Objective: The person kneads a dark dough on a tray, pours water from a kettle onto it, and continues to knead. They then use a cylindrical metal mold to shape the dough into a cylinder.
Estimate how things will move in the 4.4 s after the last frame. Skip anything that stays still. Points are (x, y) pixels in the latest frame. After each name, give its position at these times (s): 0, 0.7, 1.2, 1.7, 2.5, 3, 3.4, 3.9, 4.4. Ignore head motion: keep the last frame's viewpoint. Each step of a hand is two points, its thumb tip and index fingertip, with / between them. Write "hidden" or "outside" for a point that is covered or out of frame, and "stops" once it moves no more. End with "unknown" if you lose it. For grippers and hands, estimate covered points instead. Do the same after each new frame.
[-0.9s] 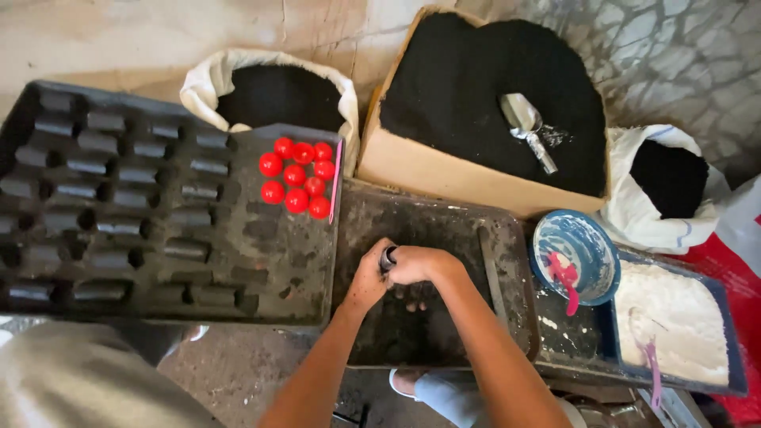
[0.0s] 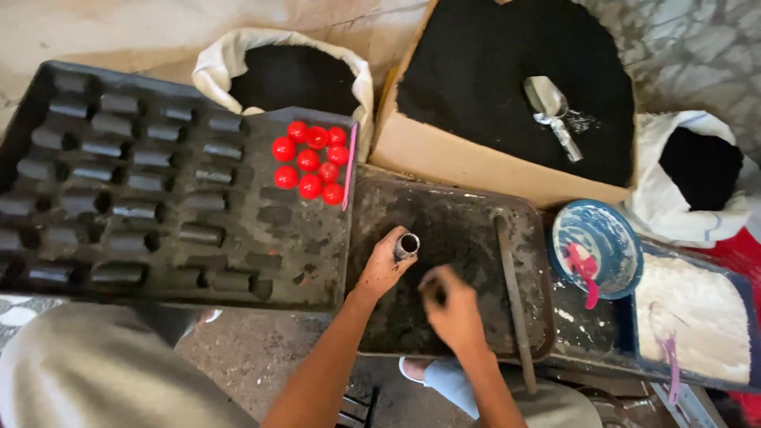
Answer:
handful of dark dough: (435, 291) (420, 290) (420, 249) (425, 264) (432, 287) (429, 283) (428, 289) (424, 283) hidden
right hand: (428, 290)/(422, 284) (415, 290)/(408, 280) (419, 255)/(418, 247) (415, 274)/(425, 280) (411, 273)/(420, 263) (410, 297)/(420, 276) (411, 306)/(419, 280) (409, 299)/(414, 280) (410, 292)/(418, 274)

